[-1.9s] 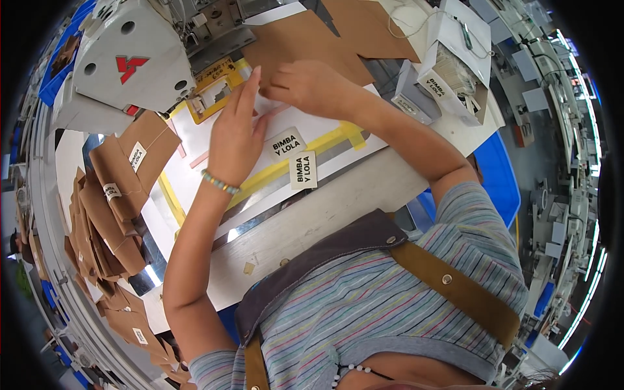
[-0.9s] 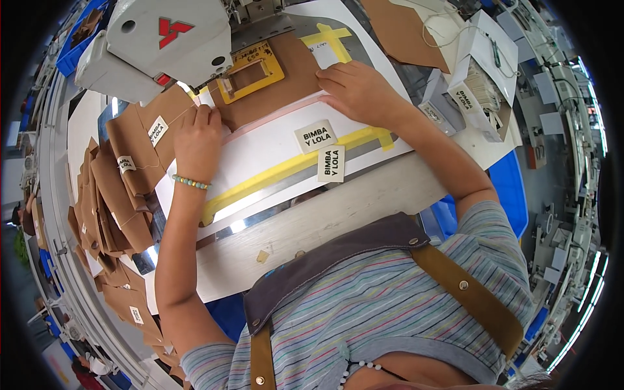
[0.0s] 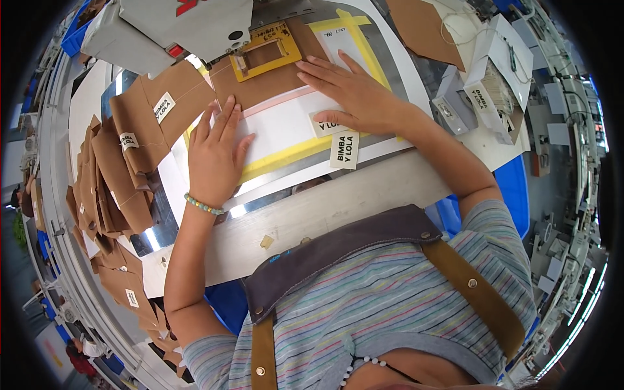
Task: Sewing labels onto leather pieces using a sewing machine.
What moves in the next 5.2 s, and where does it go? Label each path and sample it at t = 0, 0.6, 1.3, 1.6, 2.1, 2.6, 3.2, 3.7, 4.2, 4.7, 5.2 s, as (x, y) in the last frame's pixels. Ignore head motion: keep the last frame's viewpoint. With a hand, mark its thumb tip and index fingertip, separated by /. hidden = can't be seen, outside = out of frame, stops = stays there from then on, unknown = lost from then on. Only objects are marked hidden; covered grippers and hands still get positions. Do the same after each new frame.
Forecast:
white BIMBA Y LOLA label: (344, 149) (344, 149) (344, 149) (344, 149) (344, 149) (344, 149) (344, 149) (344, 149) (332, 168) (275, 55) (265, 60)
left hand: (245, 137)/(237, 107) (238, 145)/(234, 109) (239, 146)/(236, 115) (230, 145)/(227, 111) (228, 146)/(226, 115) (231, 145)/(232, 111) (229, 147)/(230, 114) (227, 142)/(228, 113) (231, 143)/(231, 114) (243, 137)/(247, 103) (255, 103)/(256, 71)
right hand: (316, 118)/(303, 73) (339, 112)/(324, 77) (345, 112)/(329, 75) (333, 113)/(318, 77) (332, 115)/(317, 80) (340, 114)/(325, 76) (337, 118)/(325, 81) (344, 114)/(328, 91) (334, 160)/(333, 155) (269, 44)/(267, 43) (256, 51)/(257, 50)

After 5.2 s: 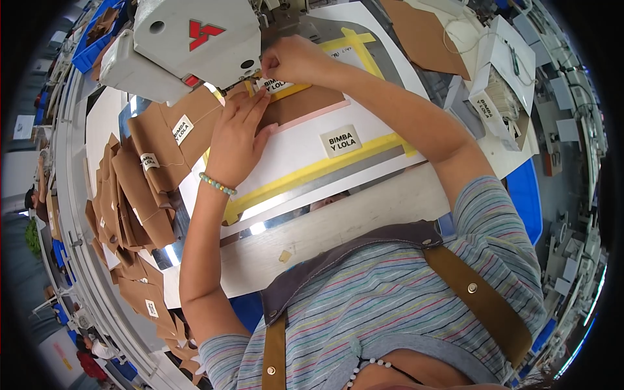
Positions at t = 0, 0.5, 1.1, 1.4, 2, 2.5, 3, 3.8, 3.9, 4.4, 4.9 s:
white BIMBA Y LOLA label: (276, 84) (276, 83) (267, 87) (266, 86) (269, 86) (264, 70) (270, 71) (256, 91) (257, 92) (255, 91) (245, 83)
left hand: (270, 126)/(268, 95) (269, 118)/(264, 93) (261, 125)/(259, 99) (250, 124)/(247, 98) (247, 124)/(243, 97) (242, 126)/(241, 97) (248, 120)/(244, 94) (258, 117)/(257, 97) (256, 117)/(257, 97) (259, 116)/(256, 97) (247, 116)/(241, 90)
right hand: (266, 74)/(268, 72) (300, 75)/(293, 76) (290, 85)/(269, 89) (289, 84)/(268, 90) (289, 86)/(272, 93) (282, 75)/(266, 78) (350, 23)/(341, 18) (357, 23)/(354, 20) stops

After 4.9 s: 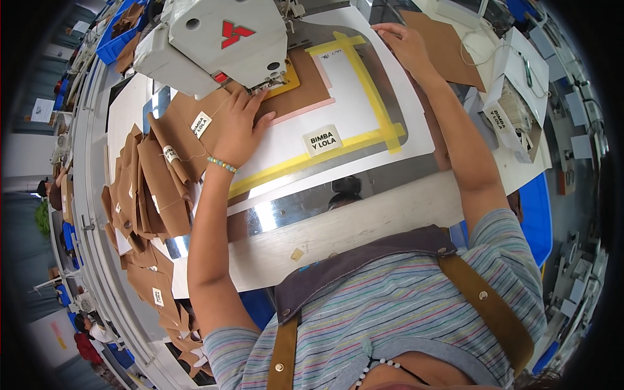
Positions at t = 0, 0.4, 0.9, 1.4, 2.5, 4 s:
brown leather piece: (291, 93) (291, 93) (296, 103) (293, 109) (227, 116) (221, 117)
brown leather piece: (446, 51) (446, 51) (446, 51) (446, 51) (400, 63) (307, 100)
white BIMBA Y LOLA label: (272, 81) (283, 86) (283, 86) (292, 114) (223, 109) (213, 111)
brown leather piece with label: (201, 124) (201, 124) (201, 124) (222, 139) (178, 131) (178, 131)
left hand: (270, 116)/(266, 90) (249, 124)/(240, 98) (262, 122)/(256, 100) (263, 147)/(264, 144) (267, 132)/(266, 116) (276, 156)/(279, 129)
right hand: (379, 32)/(372, 30) (380, 32)/(373, 28) (337, 116)/(329, 99) (334, 122)/(331, 117) (371, 95)/(370, 90) (356, 148)/(348, 111)

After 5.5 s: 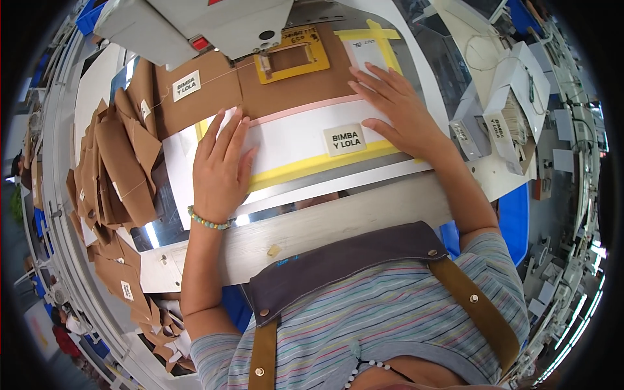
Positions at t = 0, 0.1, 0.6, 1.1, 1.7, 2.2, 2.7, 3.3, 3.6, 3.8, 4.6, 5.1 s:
white BIMBA Y LOLA label: (345, 139) (345, 139) (345, 139) (345, 139) (346, 146) (317, 155) (289, 64) (291, 63) (289, 63) (289, 63) (282, 64) (281, 65)
left hand: (247, 150)/(246, 118) (249, 150)/(247, 116) (245, 152)/(247, 118) (247, 152)/(248, 120) (253, 152)/(257, 119) (295, 158)/(296, 150) (275, 109)/(277, 83) (276, 101)/(274, 70) (273, 99)/(273, 70) (271, 97)/(272, 73) (250, 106)/(249, 81) (242, 107)/(245, 83)
right hand: (364, 122)/(351, 84) (365, 123)/(351, 87) (360, 122)/(350, 86) (361, 124)/(352, 88) (358, 143)/(356, 135) (336, 146)/(331, 138) (298, 51)/(295, 48) (301, 51)/(296, 48) (321, 63)/(310, 62) (319, 65)/(310, 62) (312, 67)/(283, 70) (309, 67)/(282, 71)

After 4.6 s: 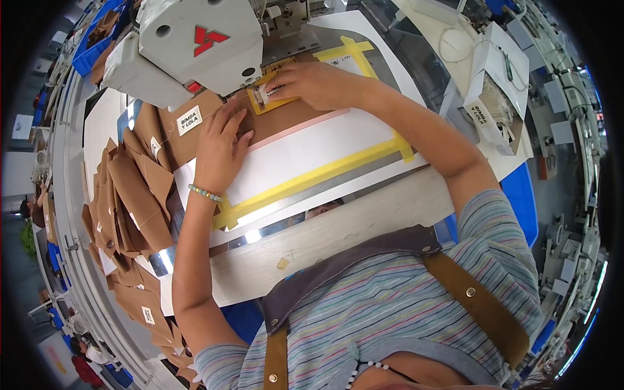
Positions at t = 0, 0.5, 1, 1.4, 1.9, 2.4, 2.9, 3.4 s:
white BIMBA Y LOLA label: (270, 93) (269, 94) (262, 81) (271, 82) (271, 82) (254, 99) (255, 100) (249, 90)
left hand: (247, 134)/(243, 112) (241, 135)/(240, 113) (240, 133)/(238, 109) (243, 132)/(242, 108) (243, 125)/(246, 103) (252, 123)/(255, 105) (254, 122)/(254, 107) (248, 112)/(248, 95)
right hand: (298, 90)/(272, 97) (295, 91)/(272, 99) (286, 81)/(265, 87) (308, 65)/(291, 63) (376, 26)/(367, 20) (373, 28)/(365, 24) (370, 30)/(361, 26) (366, 34)/(357, 31)

